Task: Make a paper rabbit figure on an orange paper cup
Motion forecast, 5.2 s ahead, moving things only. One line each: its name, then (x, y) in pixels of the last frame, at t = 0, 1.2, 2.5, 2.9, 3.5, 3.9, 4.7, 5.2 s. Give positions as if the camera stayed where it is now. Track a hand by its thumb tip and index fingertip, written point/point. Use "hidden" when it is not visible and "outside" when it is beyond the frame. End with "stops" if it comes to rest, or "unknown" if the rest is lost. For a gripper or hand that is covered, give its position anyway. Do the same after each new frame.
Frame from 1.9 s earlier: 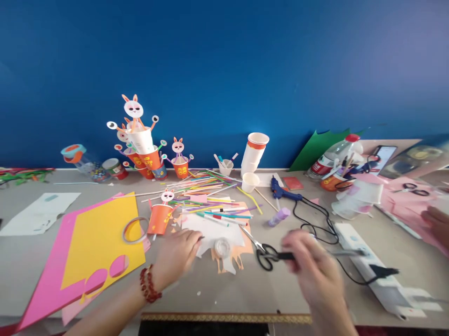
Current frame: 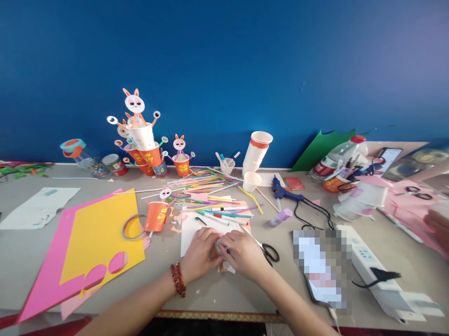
black and white pen: (226, 248) (255, 243) (261, 262) (266, 264) (261, 259) (262, 256) stops
small clear tape roll: (220, 246) (223, 247) (227, 262) (224, 246) (235, 238) (240, 238) stops
left hand: (226, 257)/(225, 240) (227, 259)/(224, 238) (227, 274)/(232, 250) (226, 256)/(228, 234) (242, 251)/(242, 230) (245, 250)/(245, 231) (245, 250)/(245, 232) (244, 247)/(244, 227)
right hand: (222, 244)/(222, 249) (241, 235)/(236, 229) (249, 254)/(245, 248) (254, 253)/(251, 241) (255, 251)/(252, 236) stops

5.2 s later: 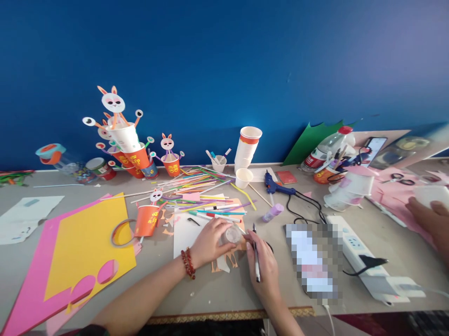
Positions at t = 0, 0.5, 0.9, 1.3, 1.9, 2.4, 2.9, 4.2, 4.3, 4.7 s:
black and white pen: (256, 253) (255, 253) (254, 253) (254, 254) (261, 259) (248, 235) (258, 230) (247, 233) (246, 235) (234, 230)
right hand: (249, 246)/(247, 233) (248, 246)/(246, 233) (248, 247)/(245, 233) (247, 247)/(245, 233) (252, 246)/(246, 233) (242, 238)/(239, 240) (249, 231)/(248, 233) (241, 234)/(238, 239) (241, 234)/(238, 239) (236, 233)/(234, 238)

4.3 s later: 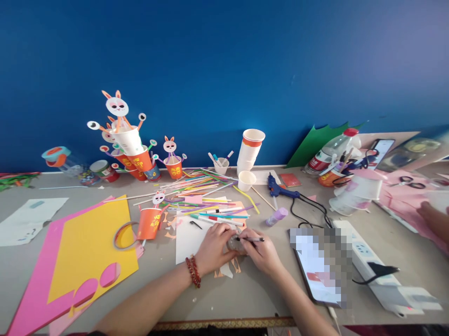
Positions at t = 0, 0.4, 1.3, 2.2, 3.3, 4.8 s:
black and white pen: (250, 240) (237, 234) (271, 236) (255, 223) (259, 221) (265, 226)
small clear tape roll: (235, 243) (233, 242) (236, 242) (212, 221) (234, 194) (234, 194)
black-handled scissors: (257, 253) (257, 253) (257, 253) (257, 253) (257, 253) (264, 264)
white paper sheet with cut edge: (195, 237) (195, 237) (195, 237) (195, 237) (195, 237) (211, 242)
left hand: (240, 253)/(241, 235) (237, 254)/(238, 236) (239, 255)/(239, 235) (212, 228)/(215, 209) (193, 222)/(199, 217) (197, 259)/(202, 244)
right hand: (244, 238)/(241, 244) (239, 238)/(237, 243) (259, 234)/(254, 232) (265, 241)/(249, 220) (257, 237)/(252, 220) (276, 266)/(273, 263)

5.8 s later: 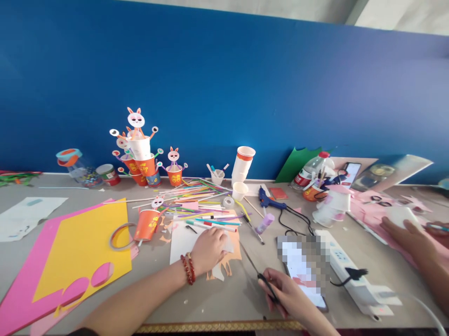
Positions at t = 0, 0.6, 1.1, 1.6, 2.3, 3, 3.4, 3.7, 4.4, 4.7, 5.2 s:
black-handled scissors: (261, 278) (248, 284) (243, 279) (240, 274) (239, 274) (239, 274) (258, 274) (262, 266) (256, 251) (254, 247) (249, 244)
left hand: (228, 252)/(227, 243) (220, 253)/(224, 245) (221, 251)/(222, 249) (221, 250)/(220, 250) (221, 250)/(219, 250) (222, 250)/(220, 249) (226, 253)/(222, 247) (233, 253)/(231, 244) (228, 233)/(226, 236) (227, 235)/(227, 239) (225, 234)/(224, 238)
right hand: (255, 277)/(268, 288) (242, 283)/(254, 299) (239, 276)/(248, 293) (235, 273)/(244, 288) (235, 273)/(243, 288) (236, 274)/(245, 287) (252, 275)/(267, 288) (264, 274)/(272, 279) (266, 256)/(263, 252) (262, 249)/(259, 247) (257, 245)/(253, 243)

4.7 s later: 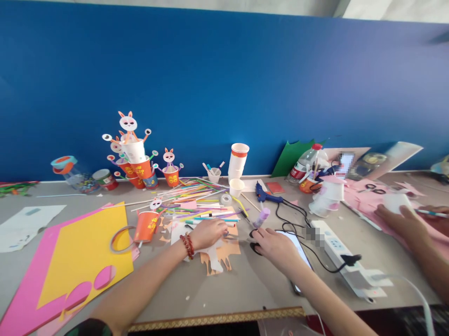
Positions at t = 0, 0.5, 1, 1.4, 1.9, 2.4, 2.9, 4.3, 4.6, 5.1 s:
black-handled scissors: (252, 241) (247, 239) (247, 238) (252, 234) (237, 259) (240, 281) (234, 272) (227, 269) stops
white paper sheet with cut edge: (206, 245) (203, 246) (203, 246) (207, 245) (202, 241) (201, 242) (201, 242) stops
left hand: (225, 231)/(225, 235) (223, 231)/(223, 234) (223, 231)/(223, 234) (213, 229)/(216, 230) (190, 255)/(192, 253) (199, 257)/(204, 243) (205, 260)/(207, 249) (205, 257)/(205, 256) (207, 262)/(207, 256) (207, 259)/(209, 251)
right hand: (260, 242)/(257, 241) (254, 239)/(250, 238) (254, 239)/(250, 238) (260, 238)/(258, 236) (247, 270)/(247, 267) (236, 281)/(246, 296) (233, 271)/(240, 289) (225, 266)/(232, 283) (226, 269)/(234, 284) (227, 270)/(237, 281)

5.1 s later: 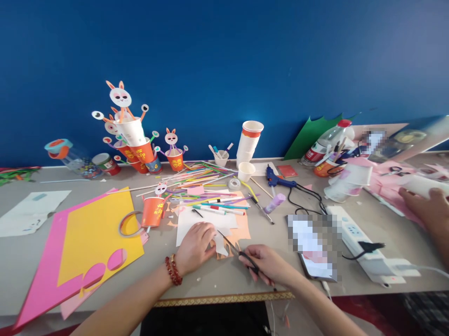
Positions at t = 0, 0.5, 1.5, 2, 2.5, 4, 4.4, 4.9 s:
black-handled scissors: (241, 254) (255, 260) (238, 227) (238, 225) (237, 226) (234, 233) (237, 235) (244, 232)
left hand: (216, 244)/(218, 237) (215, 238)/(216, 240) (209, 230)/(211, 228) (209, 228)/(209, 229) (209, 227)/(209, 229) (207, 226)/(210, 226) (204, 224)/(207, 222) (218, 252)/(216, 238)
right hand: (238, 255)/(248, 265) (255, 265)/(267, 269) (248, 229)/(244, 227) (244, 227)/(243, 225) (244, 226)/(244, 226) (241, 235)/(243, 233) (247, 236)/(249, 237) (252, 238)/(252, 235)

